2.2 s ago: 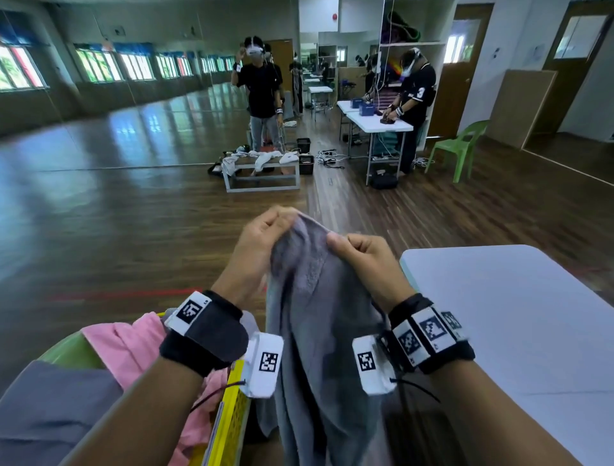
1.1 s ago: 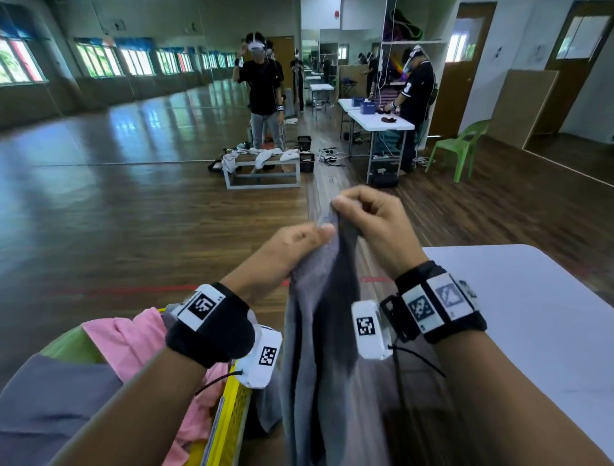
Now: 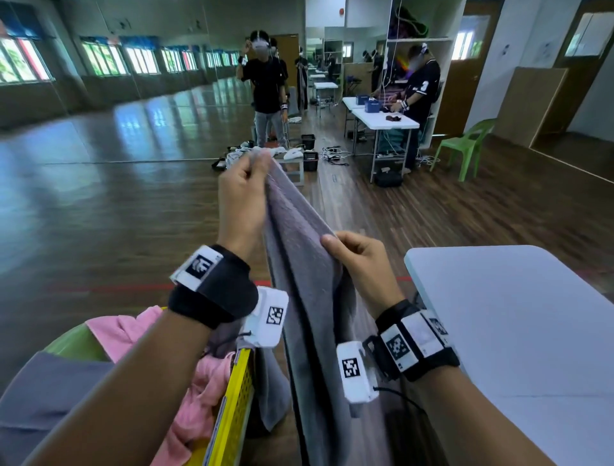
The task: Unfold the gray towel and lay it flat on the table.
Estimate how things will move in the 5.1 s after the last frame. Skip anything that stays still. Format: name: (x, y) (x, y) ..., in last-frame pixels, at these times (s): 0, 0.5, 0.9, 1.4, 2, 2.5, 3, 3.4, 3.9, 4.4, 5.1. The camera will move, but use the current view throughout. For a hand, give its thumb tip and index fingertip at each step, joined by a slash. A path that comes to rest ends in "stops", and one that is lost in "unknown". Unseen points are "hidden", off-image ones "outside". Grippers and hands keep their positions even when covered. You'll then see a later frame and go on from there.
gray towel: (309, 307) (312, 320) (310, 312) (321, 341) (374, 316) (347, 307) (353, 230) (398, 158) (441, 147) (480, 231) (494, 271)
left hand: (267, 150)/(277, 167) (309, 188)/(310, 202) (292, 179)/(291, 189) (326, 224)/(326, 231) (358, 217)/(358, 224) (339, 232)/(334, 245) (352, 176)/(346, 180) (395, 108)/(395, 103) (435, 105)/(432, 107) (451, 235)/(444, 238) (499, 314)/(481, 284)
right hand: (325, 239)/(320, 250) (332, 228)/(325, 225) (334, 235)/(329, 240) (336, 223)/(332, 234) (387, 239)/(390, 255) (373, 242)/(364, 242) (384, 182)/(384, 185) (437, 102)/(434, 104) (488, 96)/(484, 96) (549, 250)/(548, 252) (517, 297)/(531, 288)

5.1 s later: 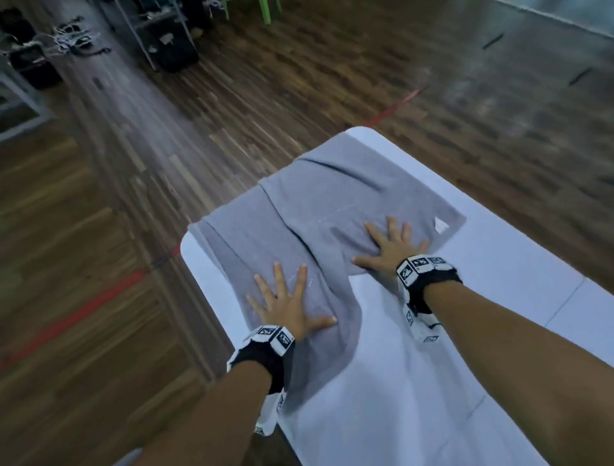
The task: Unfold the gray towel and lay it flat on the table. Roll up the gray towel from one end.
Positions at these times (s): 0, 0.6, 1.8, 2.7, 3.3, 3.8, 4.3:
gray towel: (312, 231) (391, 320) (470, 387) (490, 463) (470, 447) (446, 410) (449, 406)
left hand: (338, 319)/(302, 266) outside outside outside outside (270, 435)/(283, 438) (279, 420)/(286, 424)
right hand: (354, 262)/(367, 226) outside outside outside outside outside outside

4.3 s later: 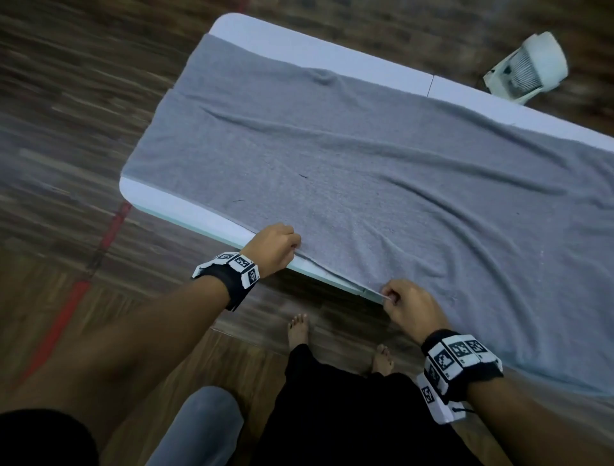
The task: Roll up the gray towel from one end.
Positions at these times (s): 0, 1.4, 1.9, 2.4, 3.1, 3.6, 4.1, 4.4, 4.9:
gray towel: (384, 197) (322, 152) (344, 169) (454, 157) stops
left hand: (284, 254)/(290, 252) (102, 198)/(117, 193) (118, 254)/(132, 243) unknown
right hand: (387, 302)/(381, 298) (191, 216)/(190, 213) (210, 263)/(208, 258) unknown

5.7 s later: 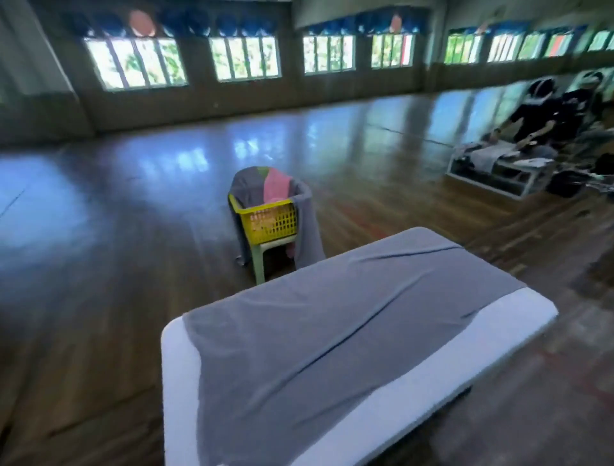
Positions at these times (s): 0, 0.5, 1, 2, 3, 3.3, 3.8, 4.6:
gray towel: (336, 331) (336, 331) (323, 332) (337, 336) (370, 331) (381, 321) (388, 313) (388, 322)

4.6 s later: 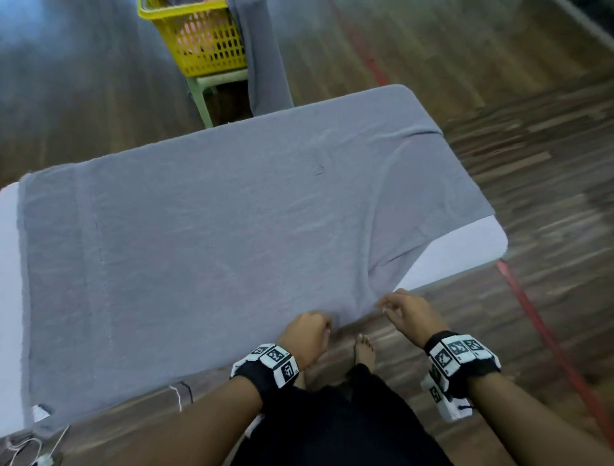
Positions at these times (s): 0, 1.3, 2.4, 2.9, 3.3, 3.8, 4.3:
gray towel: (249, 240) (271, 231) (263, 226) (275, 225) stops
left hand: (326, 329)/(330, 330) (438, 279)/(438, 278) (396, 303)/(379, 269) (339, 343)/(335, 340) unknown
right hand: (386, 313)/(381, 307) (504, 239)/(494, 238) (467, 262)/(464, 245) (401, 307)/(402, 310) unknown

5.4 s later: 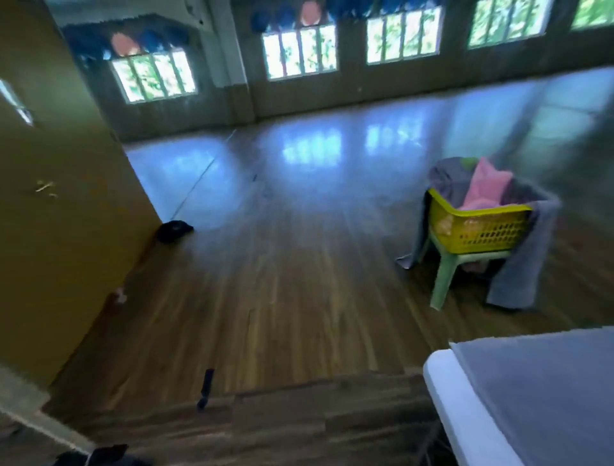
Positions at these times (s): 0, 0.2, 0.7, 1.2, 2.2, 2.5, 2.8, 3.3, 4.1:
gray towel: (561, 399) (561, 399) (561, 399) (561, 399) outside outside outside outside outside

